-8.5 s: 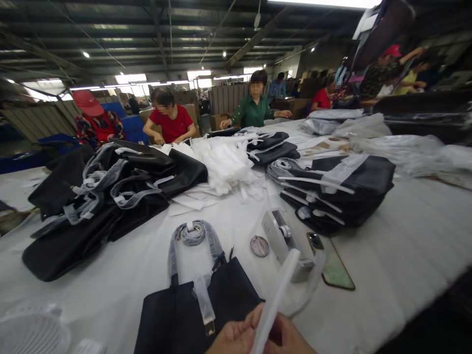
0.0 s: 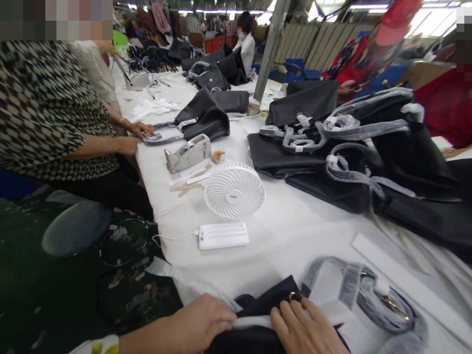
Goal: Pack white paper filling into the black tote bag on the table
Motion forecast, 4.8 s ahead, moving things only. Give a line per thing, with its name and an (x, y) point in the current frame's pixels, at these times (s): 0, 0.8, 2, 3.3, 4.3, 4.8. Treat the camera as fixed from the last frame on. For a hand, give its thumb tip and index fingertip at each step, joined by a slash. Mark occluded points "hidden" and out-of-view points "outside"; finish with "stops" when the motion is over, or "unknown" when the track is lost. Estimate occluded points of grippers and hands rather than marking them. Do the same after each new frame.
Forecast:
black tote bag: (269, 325) (268, 324) (271, 335) (262, 335) outside outside
white foam padding sheet: (257, 322) (253, 315) hidden (240, 343) (254, 319) (258, 308)
translucent paper strip: (190, 284) (190, 284) (209, 312) (206, 304) hidden hidden
left hand: (234, 322)/(226, 339) (251, 303)/(245, 298) (235, 308)/(249, 308) (230, 309)/(226, 311) (229, 324)/(230, 332) (228, 320)/(227, 325)

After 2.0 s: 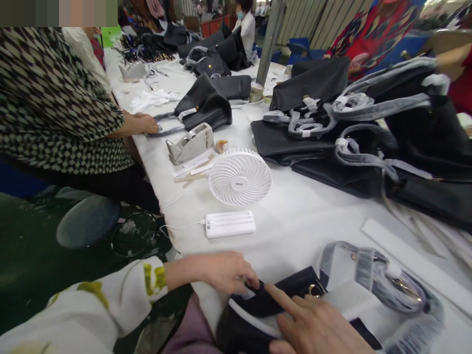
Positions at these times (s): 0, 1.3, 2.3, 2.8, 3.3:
black tote bag: (284, 317) (274, 315) (313, 338) (331, 337) (321, 332)
white foam padding sheet: hidden (252, 324) (264, 302) (267, 292) (268, 284)
left hand: (245, 292)/(260, 292) (241, 293)/(236, 295) (241, 307)/(242, 314) (238, 303)/(239, 308) (256, 314)/(254, 286)

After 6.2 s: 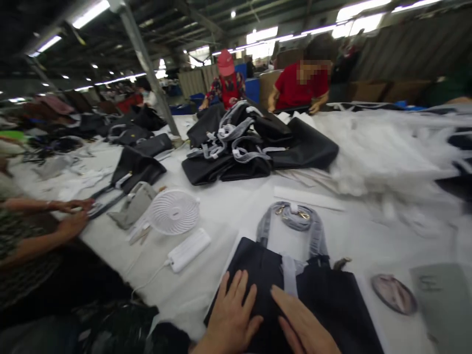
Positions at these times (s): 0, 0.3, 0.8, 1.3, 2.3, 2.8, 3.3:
translucent paper strip: hidden (185, 313) (184, 294) (248, 315) (286, 331) (295, 325) (301, 320)
left hand: (260, 313)/(260, 283) (206, 314)/(207, 311) (195, 282)/(197, 291) (248, 285)/(248, 269) (275, 317)/(276, 291) (282, 320)/(284, 293) (278, 321)/(278, 290)
right hand: (290, 327)/(276, 296) (250, 304)/(239, 281) (251, 304)/(241, 281) (255, 298)/(238, 281) unknown

